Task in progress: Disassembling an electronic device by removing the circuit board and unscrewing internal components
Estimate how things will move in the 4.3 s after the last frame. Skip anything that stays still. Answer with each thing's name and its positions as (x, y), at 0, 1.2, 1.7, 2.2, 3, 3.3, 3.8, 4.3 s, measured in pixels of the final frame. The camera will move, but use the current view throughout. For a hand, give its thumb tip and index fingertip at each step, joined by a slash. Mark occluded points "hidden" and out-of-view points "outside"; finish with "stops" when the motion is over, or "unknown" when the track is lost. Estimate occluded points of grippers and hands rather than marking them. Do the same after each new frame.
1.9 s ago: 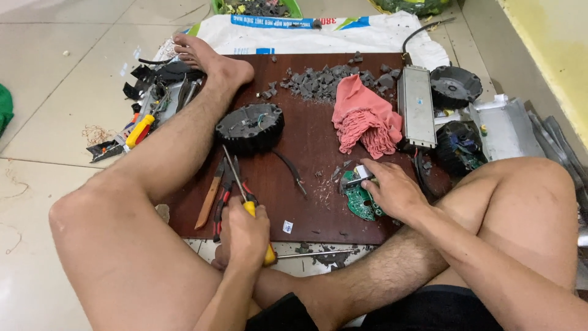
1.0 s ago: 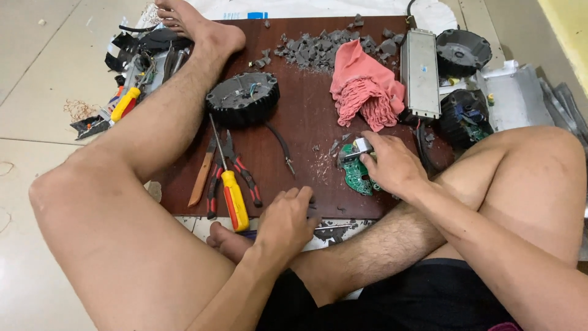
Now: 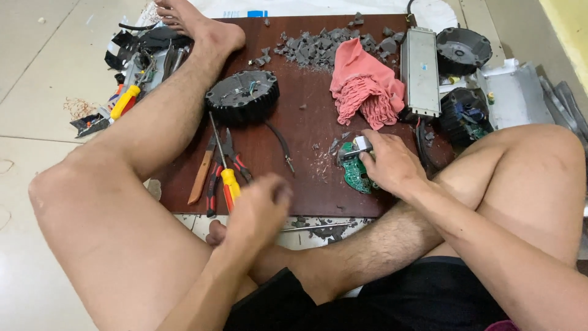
blue-handled screwdriver: (294, 229) (322, 175) (324, 172) hidden hidden (328, 175) hidden hidden
green circuit board: (359, 165) (364, 174) stops
left hand: (281, 198)/(284, 193) (302, 182)/(316, 182) (311, 176)/(303, 176) (300, 181)/(296, 185) (303, 188)/(307, 196) (302, 186)/(306, 196) (303, 190)/(308, 197) (307, 188)/(313, 195)
right hand: (364, 156)/(364, 134) (360, 163)/(353, 141) (349, 160)/(353, 142) (348, 160)/(350, 144) stops

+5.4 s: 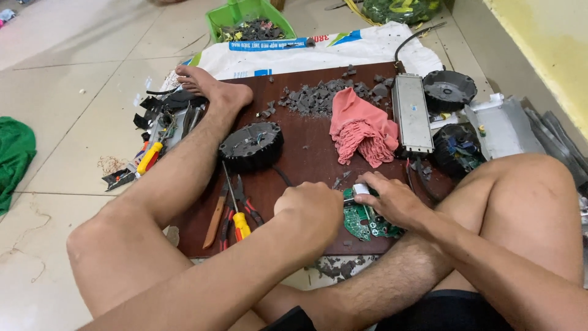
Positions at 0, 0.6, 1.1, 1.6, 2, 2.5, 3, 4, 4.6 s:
blue-handled screwdriver: hidden hidden (334, 242) (322, 199) (308, 201) (312, 237) (313, 241) (304, 230) (304, 231)
green circuit board: (367, 215) (371, 215) (366, 208) (363, 209) (361, 210) (362, 213) (362, 213) (347, 213) (357, 203)
gray chunk of potting compound: hidden hidden hidden (326, 189) (326, 189) (320, 188) (326, 94) (312, 58) (312, 58)
left hand: (314, 211)/(321, 215) (330, 198)/(333, 201) (205, 86)/(213, 83) (171, 78)/(190, 82) (171, 74)/(180, 81) (173, 73)/(181, 82) (175, 76)/(184, 85) (170, 74)/(179, 83) (173, 67)/(180, 82)
right hand: (358, 198)/(355, 185) (355, 203)/(354, 188) (359, 206)/(354, 189) (358, 197)/(361, 184) (354, 195)/(363, 181) (332, 200)/(327, 176) (328, 102)/(340, 98) (364, 200)/(365, 193) (367, 191)/(361, 187)

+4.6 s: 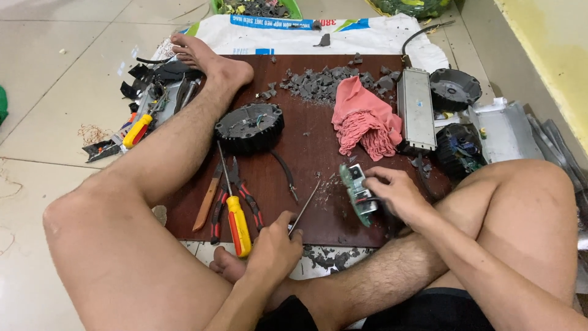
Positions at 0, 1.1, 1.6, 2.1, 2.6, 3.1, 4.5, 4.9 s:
yellow and red screwdriver: (232, 202) (232, 202) (238, 201) (291, 212) (318, 219) (317, 222) (316, 225) (308, 230)
blue-handled screwdriver: (298, 219) (305, 199) (330, 187) stops
green circuit board: (359, 195) (367, 177) (361, 191) (368, 188) (368, 188) (368, 189) (370, 195) (371, 204)
right hand: (366, 184)/(360, 180) (379, 163)/(379, 153) (372, 176)/(363, 165) (376, 172)/(369, 166) (376, 172)/(368, 166) (376, 173)/(367, 167) (380, 179)/(370, 168) (380, 188)/(368, 175)

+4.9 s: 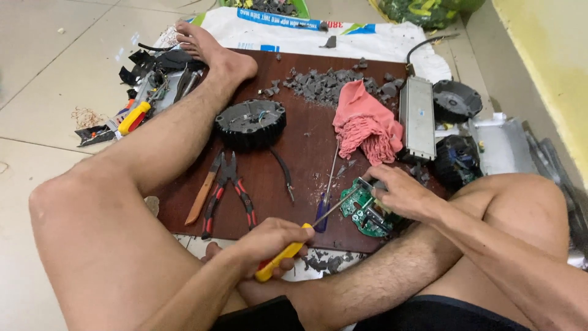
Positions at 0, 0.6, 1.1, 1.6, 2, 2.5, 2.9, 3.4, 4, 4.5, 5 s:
yellow and red screwdriver: (306, 231) (306, 232) (307, 231) (313, 241) (314, 240) (304, 231) (304, 234) (300, 228) (296, 227) stops

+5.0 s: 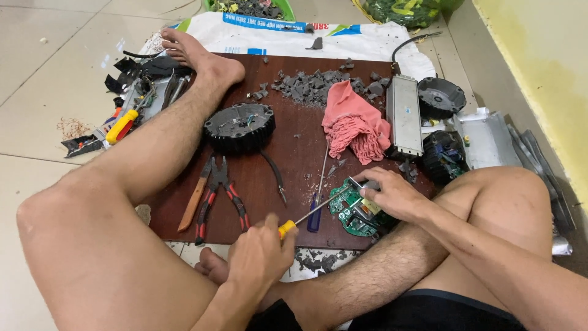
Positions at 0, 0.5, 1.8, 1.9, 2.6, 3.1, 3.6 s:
yellow and red screwdriver: (288, 228) (290, 231) (290, 228) (290, 227) (290, 229) (284, 226) (277, 217)
left hand: (160, 34)/(166, 46) (161, 34)/(167, 48) (200, 67)/(186, 70) (251, 137)/(226, 126) (291, 236)/(277, 233) (284, 234)/(274, 229) (281, 225)/(268, 225)
right hand: (365, 193)/(356, 181) (366, 194)/(356, 181) (363, 194)/(356, 181) (363, 193)/(356, 180) (364, 195)/(357, 181) (361, 191)/(352, 172) (362, 176)/(360, 174)

